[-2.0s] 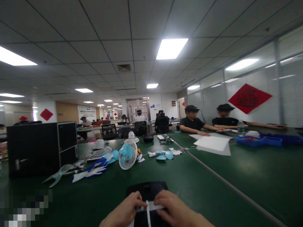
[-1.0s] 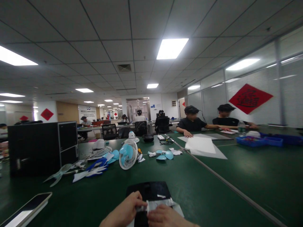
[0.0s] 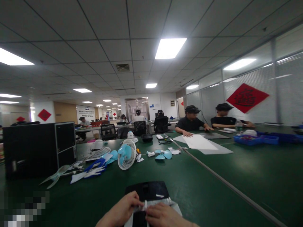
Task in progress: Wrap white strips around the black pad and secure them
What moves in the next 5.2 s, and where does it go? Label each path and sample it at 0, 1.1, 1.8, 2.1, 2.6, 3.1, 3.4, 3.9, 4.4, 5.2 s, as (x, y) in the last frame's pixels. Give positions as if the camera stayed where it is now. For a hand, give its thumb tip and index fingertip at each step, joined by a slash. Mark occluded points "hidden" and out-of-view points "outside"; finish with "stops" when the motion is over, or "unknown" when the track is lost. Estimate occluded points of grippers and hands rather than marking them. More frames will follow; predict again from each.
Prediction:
black pad: (147, 197) (147, 197) (147, 206) (149, 205) (188, 193) (221, 198) (229, 199) stops
joined white strips: (146, 205) (147, 206) (146, 205) (146, 205) (178, 186) (208, 188) (210, 189) (210, 189) (210, 189) (188, 165)
left hand: (136, 207)/(144, 213) (127, 211)/(135, 213) (113, 189)/(113, 193) (111, 191)/(110, 193) stops
right hand: outside/(145, 222) (168, 206)/(168, 214) (156, 195)/(149, 188) (146, 190)/(144, 187) (185, 175)/(183, 174) (223, 182)/(222, 184) (230, 186)/(234, 193) (236, 208)/(237, 208) (236, 211)/(233, 205) (195, 167)/(193, 170)

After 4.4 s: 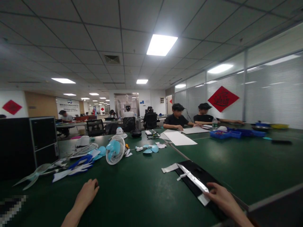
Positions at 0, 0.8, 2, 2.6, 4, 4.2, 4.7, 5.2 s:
black pad: (196, 180) (196, 180) (211, 186) (141, 198) (133, 193) stops
joined white strips: (188, 175) (172, 156) (174, 158) (174, 158) (171, 158) (171, 158) (173, 156) (169, 148)
left hand: (98, 186)/(98, 187) (97, 186)/(97, 186) (98, 186)/(98, 186) (103, 183)/(102, 184) (121, 191)/(118, 178) stops
right hand: (204, 190)/(203, 185) (177, 158)/(175, 161) (213, 170)/(215, 173) (140, 184)/(138, 181) (175, 166)/(176, 163) (177, 165)/(178, 165) (180, 162)/(179, 164) (176, 154)/(174, 153)

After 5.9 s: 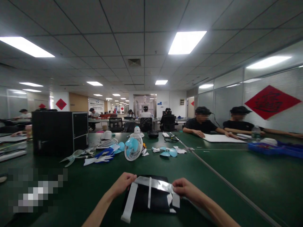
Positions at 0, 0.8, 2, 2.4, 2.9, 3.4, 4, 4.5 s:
joined white strips: (151, 183) (148, 196) stops
left hand: (138, 174)/(137, 186) (136, 196)/(131, 198) (134, 196)/(135, 193) (138, 196)/(147, 198) (139, 195)/(147, 197) (138, 196)/(147, 197) (133, 197)/(142, 197) (134, 194)/(141, 191)
right hand: (173, 191)/(172, 193) (171, 195)/(169, 195) (170, 194)/(166, 189) (164, 192)/(159, 188) (150, 226)/(144, 205) outside/(143, 204) (164, 205)/(158, 199) (173, 188)/(169, 188)

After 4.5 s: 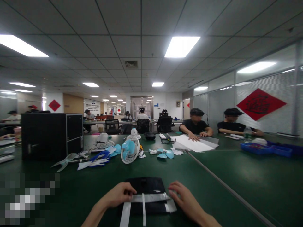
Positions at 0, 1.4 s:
black pad: (144, 195) (168, 191)
joined white strips: (143, 198) (160, 185)
left hand: (130, 198)/(137, 195) (108, 180)/(107, 185)
right hand: (170, 191)/(166, 191) (170, 175)/(170, 175)

